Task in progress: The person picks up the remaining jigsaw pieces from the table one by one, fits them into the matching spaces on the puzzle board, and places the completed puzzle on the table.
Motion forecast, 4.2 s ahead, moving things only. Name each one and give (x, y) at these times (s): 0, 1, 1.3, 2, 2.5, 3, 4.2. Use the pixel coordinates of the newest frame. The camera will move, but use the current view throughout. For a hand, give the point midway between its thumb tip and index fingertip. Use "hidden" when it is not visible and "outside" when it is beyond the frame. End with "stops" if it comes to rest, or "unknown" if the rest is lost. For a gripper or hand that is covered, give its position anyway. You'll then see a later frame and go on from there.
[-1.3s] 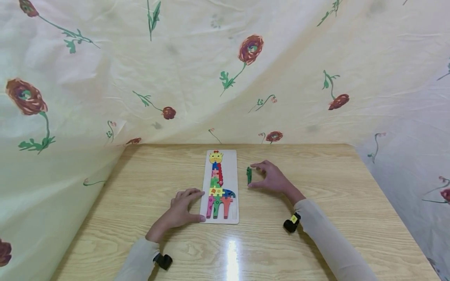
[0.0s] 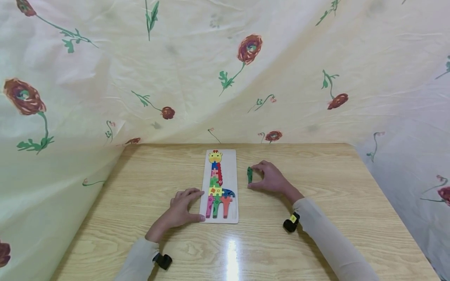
dark green jigsaw piece: (250, 175) (249, 180) (246, 185) (238, 194) (235, 200) (234, 203) (234, 205)
right hand: (256, 178) (255, 184) (253, 188) (245, 198) (242, 204) (241, 206) (240, 208)

